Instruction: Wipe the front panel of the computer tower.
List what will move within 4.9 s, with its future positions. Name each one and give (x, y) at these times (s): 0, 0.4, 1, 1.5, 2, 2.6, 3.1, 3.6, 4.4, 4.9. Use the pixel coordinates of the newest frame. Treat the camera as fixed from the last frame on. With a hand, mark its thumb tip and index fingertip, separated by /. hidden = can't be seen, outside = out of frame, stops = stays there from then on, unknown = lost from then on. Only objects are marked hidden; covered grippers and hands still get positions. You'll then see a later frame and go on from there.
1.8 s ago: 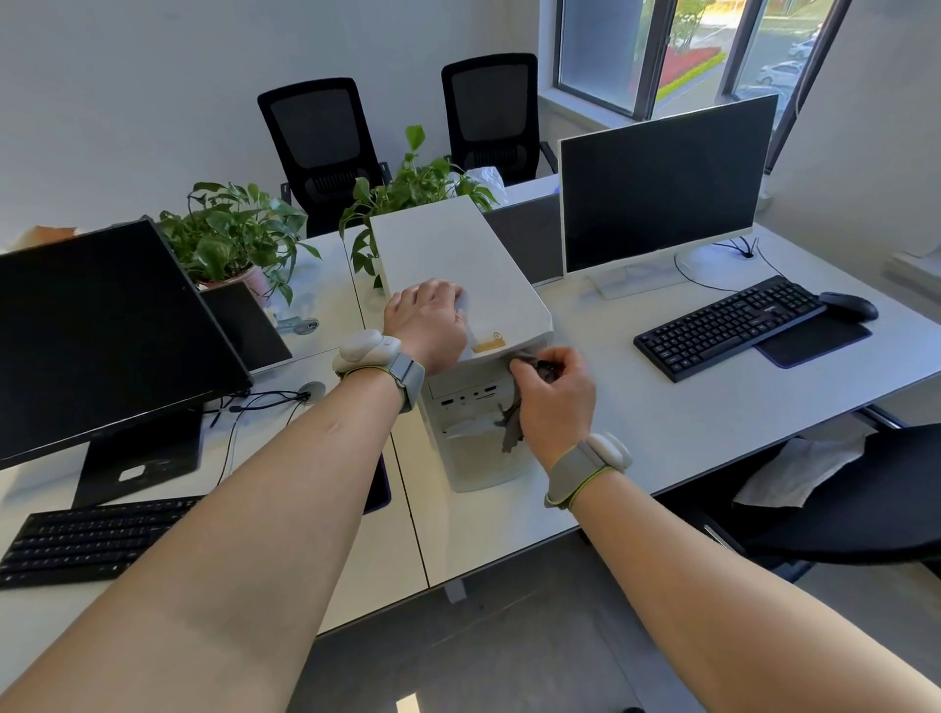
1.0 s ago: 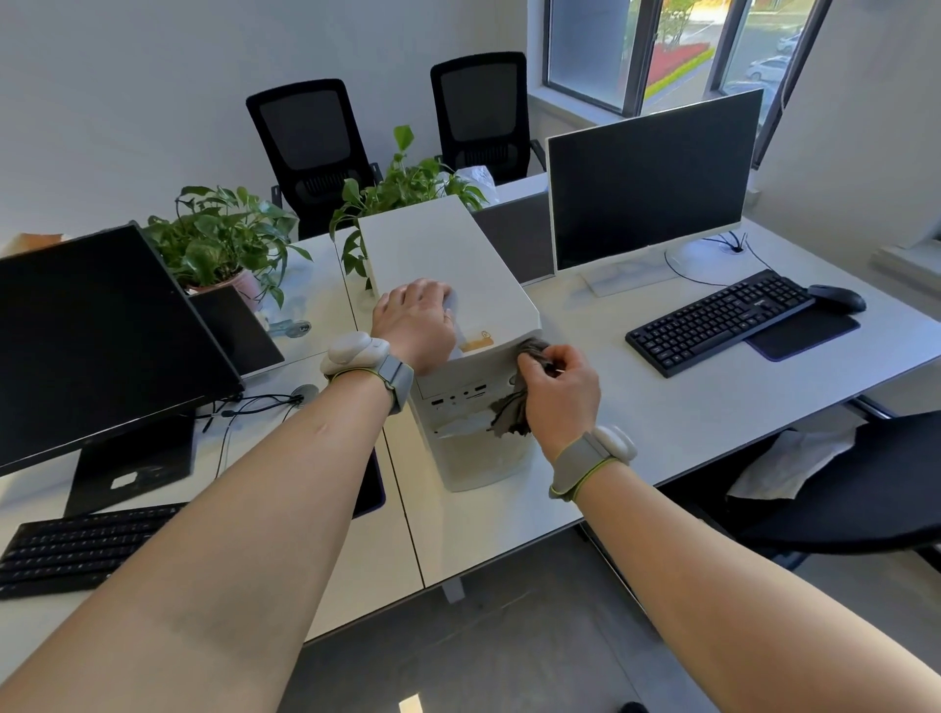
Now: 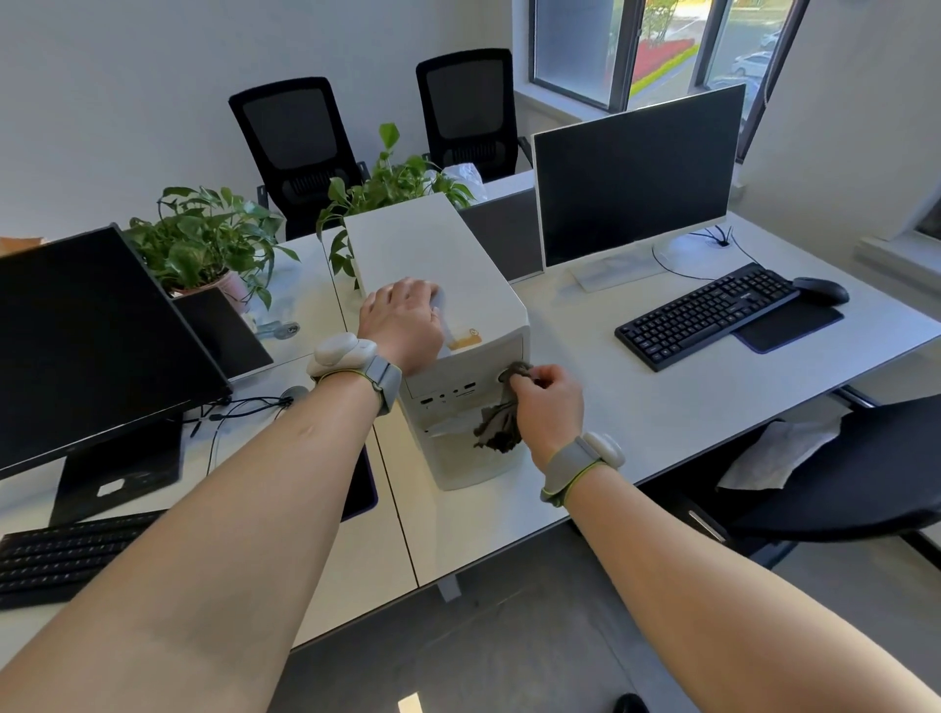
dark gray cleaning cloth: (503, 412) (506, 424) (485, 415) (504, 443) (509, 434) (486, 437) (492, 440) (477, 424) (472, 443) (469, 453)
right hand: (518, 377)/(521, 376) (513, 388)/(515, 387) (483, 384)/(487, 378) (512, 409)/(514, 423) (524, 405)/(524, 405) (495, 401)/(500, 406) (499, 409)/(501, 405) (481, 396)/(485, 391) (468, 409)/(469, 402) (458, 418)/(461, 418)

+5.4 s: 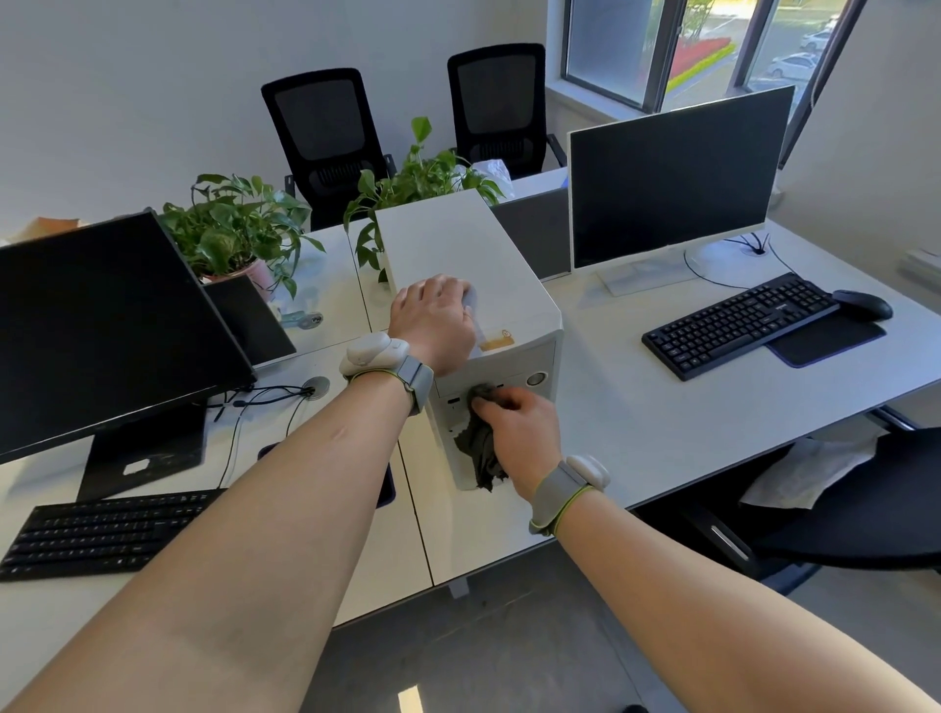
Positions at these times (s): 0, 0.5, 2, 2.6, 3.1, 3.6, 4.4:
dark gray cleaning cloth: (479, 438) (486, 449) (456, 454) (455, 469) (445, 465) (455, 466) (461, 438)
right hand: (477, 403)/(477, 399) (481, 417)/(480, 410) (447, 420)/(448, 415) (449, 435)/(448, 437) (439, 437)/(449, 439) (453, 455)/(460, 449) (447, 416)/(456, 417)

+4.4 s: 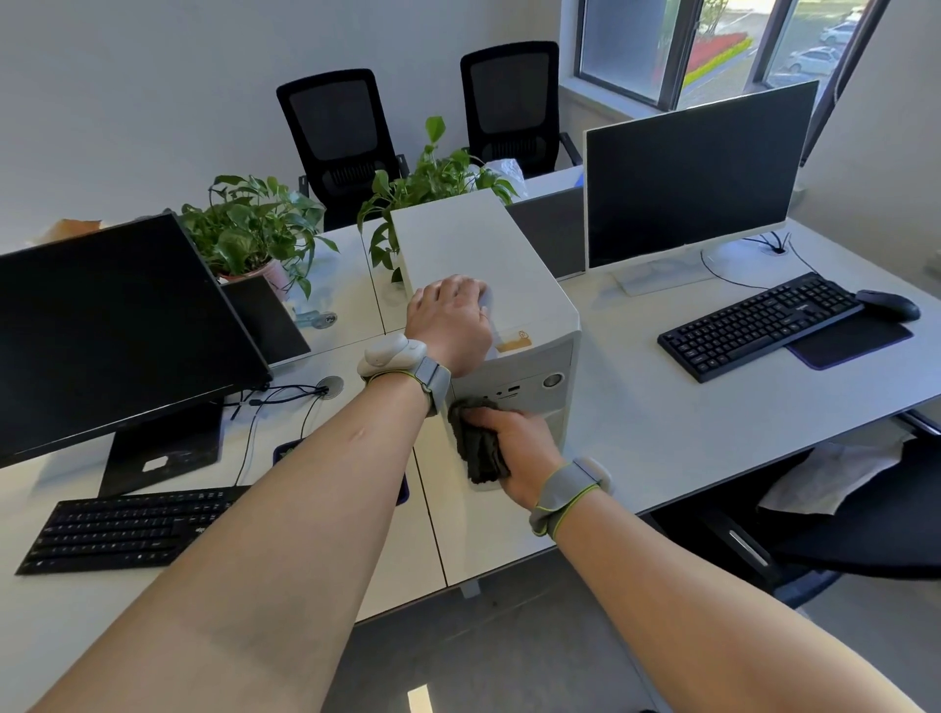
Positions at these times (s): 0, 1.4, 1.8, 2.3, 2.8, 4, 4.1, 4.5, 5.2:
dark gray cleaning cloth: (476, 440) (495, 405) (523, 391) (560, 397) (525, 421) (564, 417) (541, 424) (543, 438) (531, 435)
left hand: (478, 303)/(481, 283) (479, 303)/(482, 285) (477, 303)/(480, 284) (477, 303)/(481, 285) (477, 305)/(481, 287) (543, 342)/(489, 283) stops
right hand: (462, 417)/(471, 418) (511, 385)/(521, 394) (495, 403)/(526, 385) (542, 407)/(558, 400) (515, 431)/(524, 426) (556, 420)/(570, 420) (528, 428)/(541, 424) (536, 445)/(545, 437) (524, 439)/(538, 432)

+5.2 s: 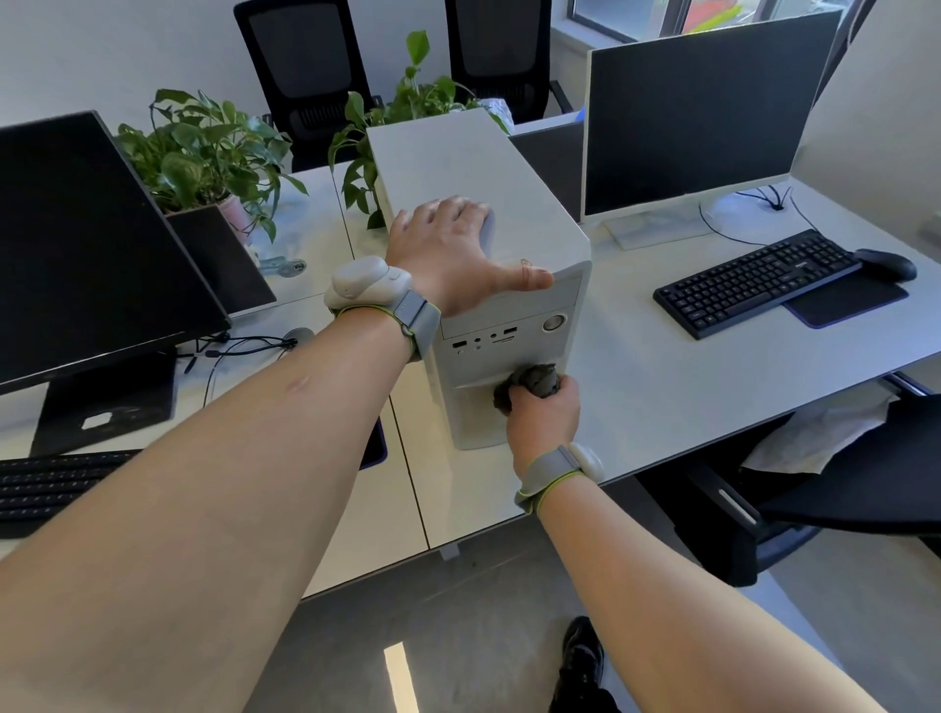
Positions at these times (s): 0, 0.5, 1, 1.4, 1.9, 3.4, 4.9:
dark gray cleaning cloth: (526, 385) (510, 401) (500, 388) (488, 382) (476, 418) (572, 367) (574, 392)
left hand: (548, 270)/(484, 208) (548, 270)/(485, 208) (549, 269)/(485, 207) (547, 269)/(484, 209) (545, 269)/(484, 209) (575, 222)/(477, 213) (571, 227)/(490, 203)
right hand: (519, 389)/(534, 383) (496, 405)/(512, 398) (485, 393)/(502, 387) (480, 390)/(496, 387) (470, 410)/(493, 419) (562, 383)/(571, 357) (568, 402)/(582, 378)

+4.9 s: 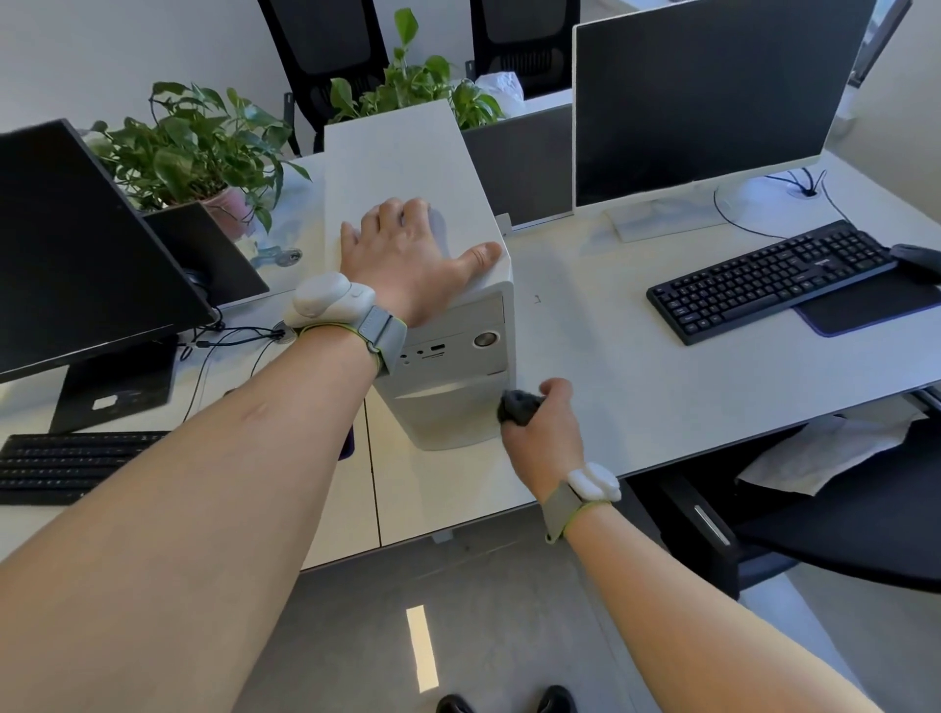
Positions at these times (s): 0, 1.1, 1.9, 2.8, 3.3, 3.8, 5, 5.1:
dark gray cleaning cloth: (518, 407) (529, 426) (496, 409) (508, 430) (516, 432) (491, 424) (467, 386) (467, 370)
right hand: (510, 418)/(529, 392) (533, 404)/(528, 400) (506, 417)/(518, 405) (509, 430)/(511, 434) (526, 444)/(520, 425) (482, 430)/(499, 426) (453, 394)/(479, 378) (461, 380)/(480, 361)

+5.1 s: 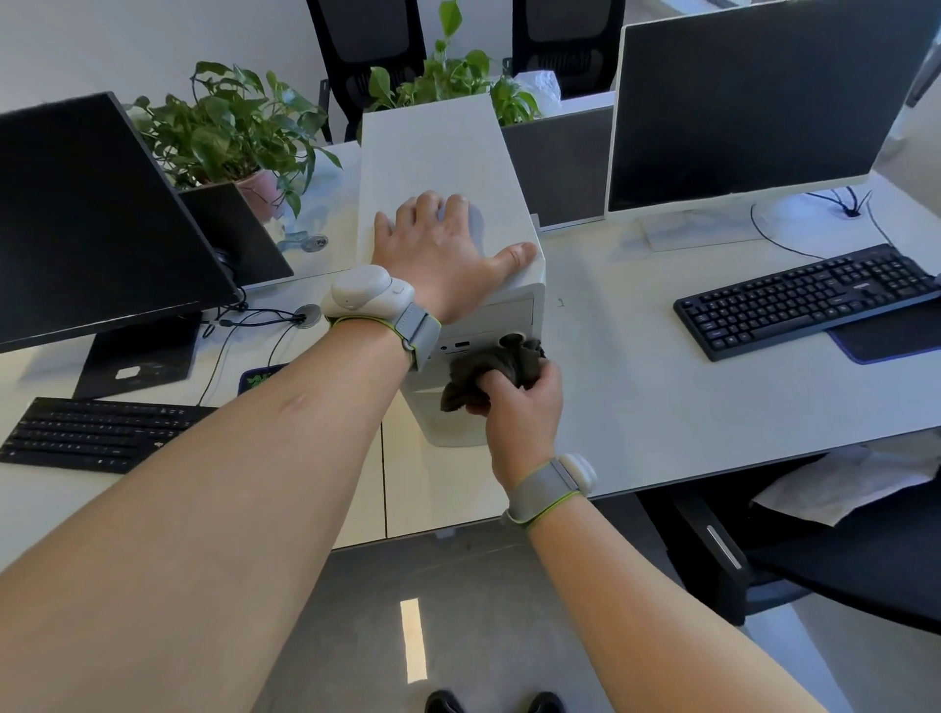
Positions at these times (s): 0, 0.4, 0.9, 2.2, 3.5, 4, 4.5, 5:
dark gray cleaning cloth: (490, 370) (490, 459) (462, 415) (503, 389) (511, 417) (521, 422) (434, 437) (512, 382)
right hand: (484, 380)/(504, 362) (473, 473)/(487, 461) (454, 420)/(474, 409) (504, 383)/(514, 382) (491, 424)/(507, 415) (514, 425)/(523, 409) (426, 441)/(435, 443) (542, 374)/(524, 366)

